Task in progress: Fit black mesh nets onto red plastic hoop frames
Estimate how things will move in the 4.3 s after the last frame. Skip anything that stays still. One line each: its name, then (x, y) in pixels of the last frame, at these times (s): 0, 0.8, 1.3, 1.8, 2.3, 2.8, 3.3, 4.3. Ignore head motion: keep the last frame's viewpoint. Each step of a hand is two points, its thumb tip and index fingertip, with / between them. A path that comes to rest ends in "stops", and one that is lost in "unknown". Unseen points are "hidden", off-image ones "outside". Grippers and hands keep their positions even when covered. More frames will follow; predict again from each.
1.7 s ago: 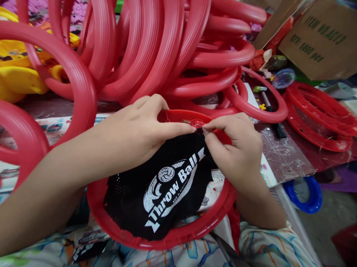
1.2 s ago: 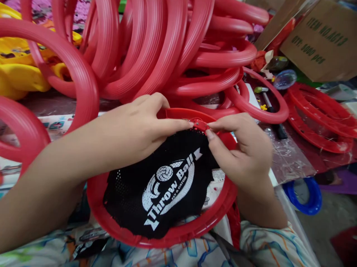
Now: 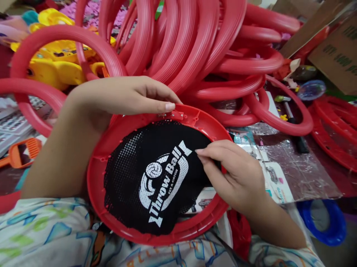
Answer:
red plastic hoop frame: (161, 174) (172, 172) (177, 173) stops
black Throw Ball mesh net: (157, 178) (168, 179) (172, 180) (173, 179) (173, 179) (173, 180) (172, 181) (176, 179)
left hand: (177, 110)/(181, 111) (189, 135)/(189, 133) (194, 130)/(186, 132) (192, 125)/(183, 127) (190, 125)/(181, 126) (192, 125)/(182, 128) (191, 124)/(180, 128) (194, 139)/(212, 125)
right hand: (205, 156)/(196, 155) (207, 151)/(212, 155) (212, 143)/(201, 144) (213, 141)/(202, 133) (210, 138)/(197, 127) (212, 139)/(198, 129) (207, 137)/(196, 128) (223, 133)/(218, 127)

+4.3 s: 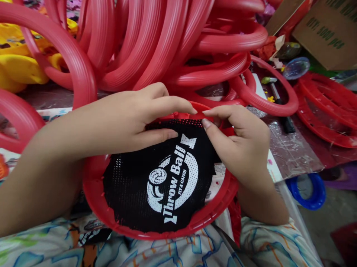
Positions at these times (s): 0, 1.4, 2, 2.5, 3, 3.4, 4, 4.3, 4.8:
red plastic hoop frame: (162, 170) (144, 169) (149, 173) (151, 169) (147, 175) (149, 176) (150, 176) (150, 175) (152, 174)
black Throw Ball mesh net: (160, 176) (138, 177) (141, 183) (143, 181) (145, 185) (148, 184) (149, 183) (150, 182) (152, 181)
left hand: (176, 130)/(195, 112) (145, 122)/(135, 104) (161, 121)/(166, 105) (156, 123)/(164, 99) (170, 121)/(168, 126) (169, 118)/(169, 124) (174, 117)/(170, 123) (172, 119)/(168, 124) (170, 121)/(168, 126)
right hand: (208, 120)/(202, 114) (171, 151)/(170, 128) (184, 151)/(183, 134) (181, 150)/(176, 152) (195, 145)/(182, 141) (198, 138)/(183, 126) (200, 135)/(183, 122) (203, 131)/(197, 117) (207, 130)/(200, 122)

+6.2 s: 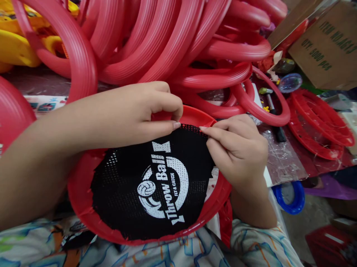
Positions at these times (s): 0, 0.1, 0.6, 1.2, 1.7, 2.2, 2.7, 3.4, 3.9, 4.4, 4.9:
red plastic hoop frame: (151, 174) (152, 175) (155, 151) (154, 172) (155, 173) (155, 175) (157, 173) (157, 173) (157, 170) stops
black Throw Ball mesh net: (152, 182) (153, 182) (156, 159) (153, 180) (157, 181) (157, 182) (160, 181) (160, 180) (161, 177) stops
right hand: (209, 131)/(198, 130) (208, 131)/(197, 130) (204, 156)/(196, 161) (180, 153)/(179, 155) (200, 146)/(190, 148) (198, 148)/(184, 149) (203, 141)/(188, 144) (201, 139)/(188, 142) (201, 137)/(187, 137) (209, 132)/(210, 117) (214, 127)/(209, 121)

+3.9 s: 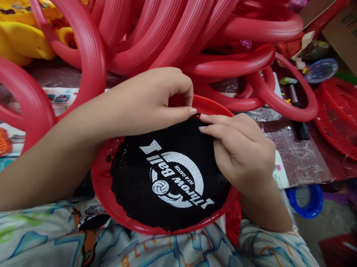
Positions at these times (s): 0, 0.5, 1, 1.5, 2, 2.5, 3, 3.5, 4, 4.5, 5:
black Throw Ball mesh net: (170, 172) (171, 172) (171, 170) (172, 171) (173, 171) (169, 173) (162, 171) (165, 167) (164, 172) (168, 171) (170, 171)
left hand: (193, 108)/(184, 110) (194, 99)/(193, 95) (195, 103)/(195, 101) (198, 108)/(196, 105) (190, 140)/(217, 119) (181, 124)/(197, 114) (182, 115)/(181, 115) (182, 108)/(192, 95) (188, 114)/(172, 103) (191, 117)/(178, 105) (191, 124)/(205, 98)
right hand: (214, 132)/(198, 131) (222, 126)/(226, 109) (229, 121)/(224, 113) (227, 119)/(218, 111) (225, 121)/(224, 112) (230, 129)/(228, 125) (200, 149)/(197, 149) (216, 135)/(208, 132) (211, 135)/(200, 133) (219, 127)/(205, 121) (218, 128)/(205, 121)

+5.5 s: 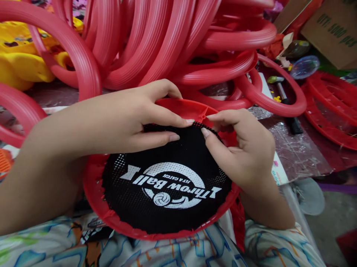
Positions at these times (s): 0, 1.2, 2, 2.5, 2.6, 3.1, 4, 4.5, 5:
red plastic hoop frame: (162, 169) (161, 167) (166, 172) (165, 170) (161, 164) (158, 175) (163, 169) (164, 170) (167, 171)
left hand: (176, 135)/(194, 127) (177, 130)/(194, 120) (184, 135)/(190, 126) (179, 129)/(195, 103) (171, 124)/(187, 85) (158, 124)/(165, 83) (180, 111)/(174, 117) (176, 102)/(171, 110) (176, 108)/(168, 111)
right hand: (208, 127)/(206, 119) (211, 127)/(193, 123) (208, 129)/(193, 123) (213, 130)/(207, 117) (225, 130)/(221, 122) (200, 139)/(196, 133) (201, 126)/(188, 125) (204, 124)/(186, 112) (202, 122)/(183, 111)

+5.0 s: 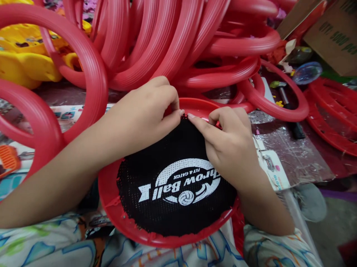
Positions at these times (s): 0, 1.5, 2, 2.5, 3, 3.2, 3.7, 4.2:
red plastic hoop frame: (170, 172) (172, 173) (160, 173) (160, 176) (169, 172) (168, 172) (167, 173) (170, 172)
black Throw Ball mesh net: (176, 177) (179, 180) (165, 180) (166, 183) (174, 180) (174, 179) (174, 178) (177, 178)
left hand: (180, 111)/(173, 114) (188, 126)/(205, 106) (175, 128)/(166, 105) (177, 125)/(182, 95) (193, 123)/(188, 119) (195, 125)/(189, 125) (191, 117)/(183, 120) (189, 120)/(185, 123)
right hand: (206, 125)/(187, 114) (221, 121)/(220, 110) (209, 142)/(204, 139) (196, 138)/(198, 134) (206, 124)/(205, 129) (204, 121)/(206, 129) (203, 119)/(205, 128) (209, 122)/(209, 129)

